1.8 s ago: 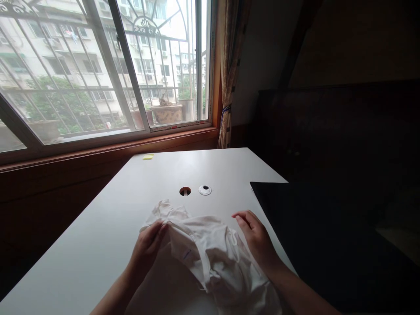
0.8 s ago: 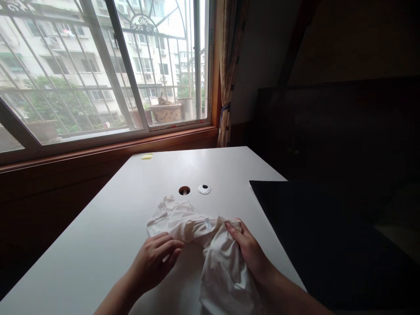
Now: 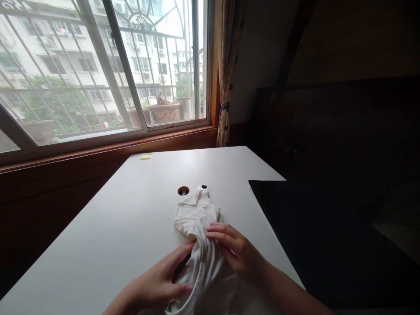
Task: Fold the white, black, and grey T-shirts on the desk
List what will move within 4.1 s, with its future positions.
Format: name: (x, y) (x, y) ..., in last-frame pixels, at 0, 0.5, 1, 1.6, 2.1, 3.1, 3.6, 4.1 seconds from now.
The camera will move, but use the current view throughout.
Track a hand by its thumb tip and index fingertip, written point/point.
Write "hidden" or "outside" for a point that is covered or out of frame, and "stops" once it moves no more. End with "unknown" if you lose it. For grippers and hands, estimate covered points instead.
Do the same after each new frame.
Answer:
white T-shirt: (207, 258) (213, 266) (220, 274) (211, 276) (200, 269) (198, 280) (211, 294) (194, 226)
left hand: (192, 293)/(197, 244) (187, 264)/(198, 240) (179, 307)/(191, 247) (172, 245)/(174, 219) (172, 236)/(168, 214) (151, 225)/(153, 209) unknown
right hand: (220, 246)/(206, 237) (221, 243)/(216, 235) (230, 231)/(223, 229) (233, 232)/(233, 233) (239, 222)/(240, 224) (248, 245)/(239, 216) (296, 289)/(285, 274) (267, 132)/(260, 126)

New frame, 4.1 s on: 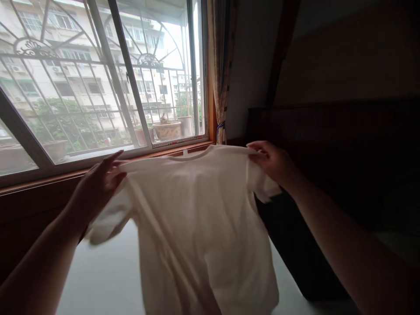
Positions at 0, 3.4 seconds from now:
white T-shirt: (200, 229) (199, 272)
left hand: (127, 175)/(119, 159) (149, 309)/(159, 295)
right hand: (251, 156)/(247, 150) (255, 306)/(242, 290)

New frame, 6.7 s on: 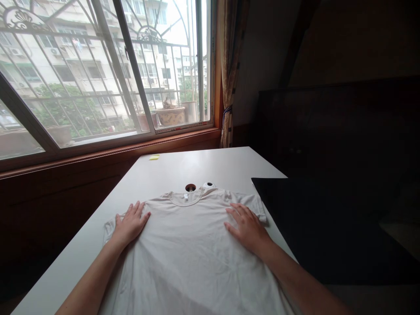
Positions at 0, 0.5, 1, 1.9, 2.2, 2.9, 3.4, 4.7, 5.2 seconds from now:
white T-shirt: (189, 258) (185, 257) (188, 257) (193, 250) (192, 255) (189, 273) (189, 259) (190, 262) (188, 264)
left hand: (147, 212)/(144, 203) (137, 212)/(133, 203) (165, 205)/(162, 196) (165, 199)/(158, 191) (166, 206)/(160, 196) (166, 238)/(164, 221) (170, 213)/(165, 200) (126, 221)/(125, 210) (125, 218)/(123, 207)
right hand: (227, 222)/(226, 210) (237, 215)/(237, 206) (200, 204)/(202, 193) (223, 190)/(222, 184) (225, 196)/(225, 189) (222, 228)/(215, 214) (208, 213)/(206, 199) (208, 204)/(206, 192) (216, 200)/(212, 195)

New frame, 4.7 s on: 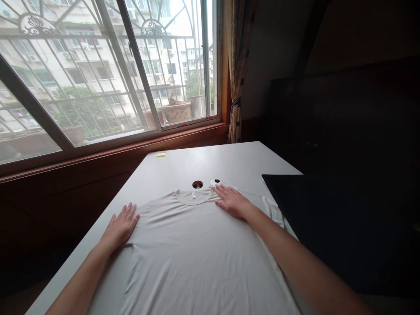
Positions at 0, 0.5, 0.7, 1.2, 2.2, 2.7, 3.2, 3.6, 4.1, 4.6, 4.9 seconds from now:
white T-shirt: (198, 258) (197, 260) (190, 258) (186, 256) (183, 254) (183, 255) (191, 255) (186, 252) stops
left hand: (136, 217)/(135, 206) (135, 213)/(133, 203) (131, 211)/(130, 201) (130, 210)/(127, 201) (126, 210)/(124, 201) unknown
right hand: (216, 202)/(213, 189) (225, 197)/(220, 192) (236, 199)/(234, 198) (239, 199)/(237, 189) (247, 205)/(239, 198) (246, 205)/(239, 198) (263, 202)/(252, 197) (254, 212)/(258, 216) (246, 216)/(248, 216) (251, 216)/(254, 218) (253, 217)/(256, 216)

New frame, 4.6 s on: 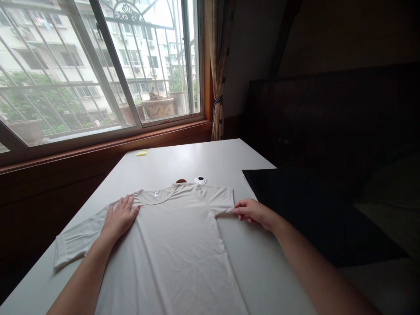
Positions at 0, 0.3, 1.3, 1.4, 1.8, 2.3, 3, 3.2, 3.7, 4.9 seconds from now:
white T-shirt: (167, 255) (167, 255) (167, 254) (167, 254) (168, 256) (172, 264) (173, 266) (173, 265) (174, 259) (175, 254)
left hand: (137, 206)/(133, 196) (137, 206)/(133, 196) (137, 206)/(133, 196) (137, 206)/(133, 196) (137, 207)/(133, 197) (140, 217)/(135, 206) (147, 212)/(142, 201) (146, 212)/(142, 201) unknown
right hand: (232, 211)/(234, 213) (234, 212)/(237, 211) (220, 218)/(213, 207) (221, 220)/(214, 206) (221, 215)/(217, 205) (227, 209)/(232, 215) (201, 210)/(197, 199) (181, 212)/(182, 197) (188, 200)/(190, 187) (214, 185)/(214, 176)

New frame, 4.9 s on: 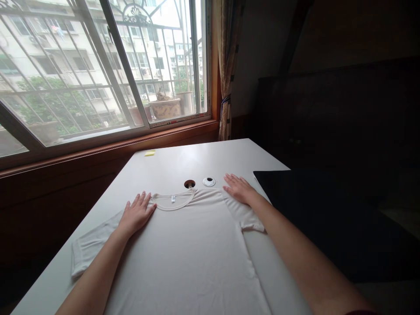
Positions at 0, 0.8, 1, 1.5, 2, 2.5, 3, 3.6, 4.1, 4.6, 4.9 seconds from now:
white T-shirt: (185, 257) (191, 245) (189, 245) (190, 247) (188, 244) (190, 230) (192, 224) (192, 225) (190, 231) (191, 231) (191, 225)
left hand: (154, 204)/(150, 194) (161, 196)/(156, 186) (162, 195)/(156, 186) (157, 194)/(155, 184) (163, 215)/(159, 201) (169, 198)/(165, 188) (171, 191)/(167, 183) (172, 191)/(167, 182) (167, 193)/(166, 186) (170, 202)/(166, 192) (170, 196)/(166, 187)
right hand: (224, 187)/(224, 178) (226, 179)/(226, 171) (220, 178)/(218, 169) (196, 208)/(200, 193) (196, 205)/(200, 190) (199, 189)/(202, 178) unknown

